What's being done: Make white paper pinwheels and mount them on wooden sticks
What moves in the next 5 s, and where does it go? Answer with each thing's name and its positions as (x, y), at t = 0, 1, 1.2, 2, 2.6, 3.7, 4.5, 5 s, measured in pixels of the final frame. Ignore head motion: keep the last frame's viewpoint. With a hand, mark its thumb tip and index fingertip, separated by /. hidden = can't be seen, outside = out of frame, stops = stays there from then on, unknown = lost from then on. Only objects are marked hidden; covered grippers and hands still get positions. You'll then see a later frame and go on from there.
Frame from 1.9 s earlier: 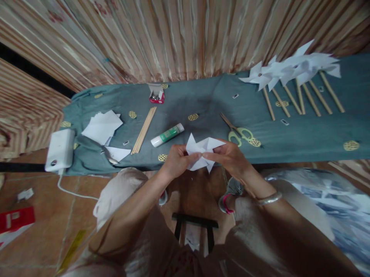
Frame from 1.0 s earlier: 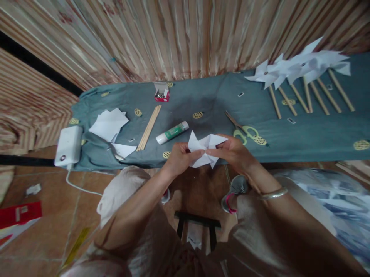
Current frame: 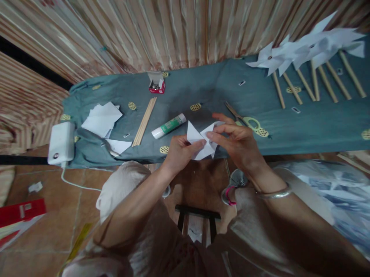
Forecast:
white paper pinwheel: (205, 139) (206, 140) (206, 140) (204, 135) (208, 140) (209, 124) (204, 124) (205, 127)
left hand: (210, 142)/(207, 142) (211, 142)/(207, 142) (211, 142)/(207, 142) (209, 135)/(206, 136) (212, 143)/(210, 140) (213, 124)/(210, 127) (206, 125)/(204, 125) (209, 129)/(205, 128)
right hand: (206, 134)/(209, 138) (206, 134)/(208, 138) (206, 134)/(208, 138) (212, 129)/(208, 123) (208, 138)/(208, 120) (210, 123)/(217, 111) (202, 121)/(209, 112) (204, 126)/(209, 116)

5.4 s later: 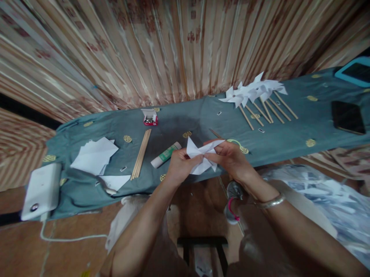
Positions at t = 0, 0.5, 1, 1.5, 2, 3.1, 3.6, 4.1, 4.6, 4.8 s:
white paper pinwheel: (203, 155) (204, 156) (200, 149) (185, 139) (165, 134) (155, 132) stops
left hand: (205, 157)/(202, 156) (206, 158)/(204, 156) (202, 149)/(199, 148) (186, 140)/(185, 141) (166, 134)/(166, 133) (156, 131)/(156, 132) stops
right hand: (203, 155)/(204, 147) (203, 157)/(205, 149) (211, 141)/(208, 137) (205, 134)/(203, 134) (158, 121)/(158, 118) unknown

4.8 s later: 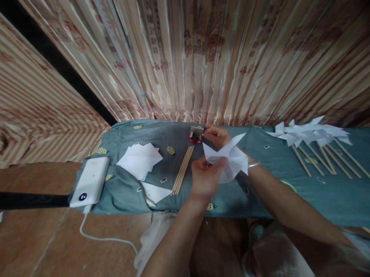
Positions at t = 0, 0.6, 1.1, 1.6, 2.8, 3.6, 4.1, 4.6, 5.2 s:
white paper pinwheel: (227, 158) (238, 167) (251, 167) (267, 184) (268, 187) (271, 189) (269, 186) (270, 190) (267, 188)
left hand: (230, 158)/(226, 158) (241, 168)/(237, 165) (253, 169)/(249, 168) (271, 186)/(264, 185) (273, 190)/(266, 186) (283, 195)/(267, 187) (282, 191)/(264, 185) (286, 197)/(267, 189) (276, 192)/(262, 188)
right hand: (204, 135)/(205, 139) (245, 188)/(242, 189) (254, 188)/(253, 191) (275, 193)/(276, 194) (275, 193)/(276, 195) (274, 192)/(275, 194) (281, 190)/(285, 184) (278, 195)/(273, 195) (274, 193)/(268, 188)

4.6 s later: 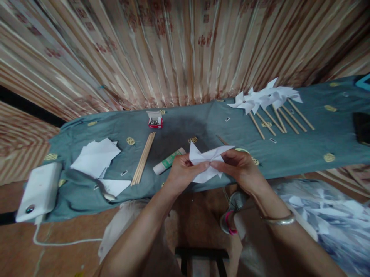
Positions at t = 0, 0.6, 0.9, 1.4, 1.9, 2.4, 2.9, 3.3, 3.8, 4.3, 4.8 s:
left hand: (215, 164)/(208, 161) (212, 162)/(207, 162) (212, 160)/(208, 158) (212, 158)/(208, 157) (212, 158)/(208, 157) (211, 157)/(207, 157) (211, 157)/(207, 157) (210, 157)/(207, 157) (210, 157)/(205, 161) (210, 157)/(203, 162) (211, 157)/(206, 154)
right hand: (211, 164)/(214, 166) (210, 164)/(210, 160) (209, 163)/(211, 157) (210, 161)/(211, 155) (209, 160)/(211, 154) (209, 160)/(211, 156) (209, 160)/(211, 155) (209, 159)/(210, 155) stops

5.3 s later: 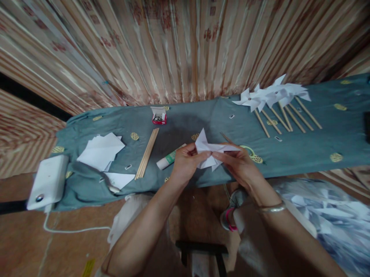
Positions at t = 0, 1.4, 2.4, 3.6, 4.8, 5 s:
white paper pinwheel: (210, 152) (204, 155) (212, 150) (223, 192) (202, 174) (202, 174)
left hand: (217, 153)/(209, 149) (213, 159)/(205, 153) (152, 144)/(154, 142) (201, 189)/(201, 187) (206, 189)/(204, 192) (205, 189)/(205, 193)
right hand: (212, 155)/(211, 150) (205, 156)/(203, 156) (213, 150)/(211, 150) (228, 192)/(225, 193) (212, 174)/(205, 173) (212, 174)/(205, 173)

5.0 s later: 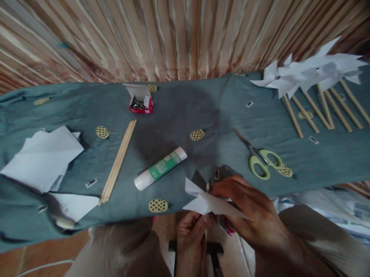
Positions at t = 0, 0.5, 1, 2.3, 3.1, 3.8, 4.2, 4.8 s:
white paper pinwheel: (207, 201) (205, 199) (205, 198) hidden (215, 178) (217, 180) (217, 182) (214, 179)
wooden stick: (206, 229) (206, 228) (206, 227) (219, 261) (228, 256) (227, 249) (227, 248) (227, 252)
left hand: (208, 215)/(207, 215) (209, 215)/(207, 212) (209, 215)/(206, 208) (226, 238)/(216, 218) (234, 230)/(222, 219) (233, 224)/(222, 215) (230, 224)/(220, 213) (231, 232)/(222, 215)

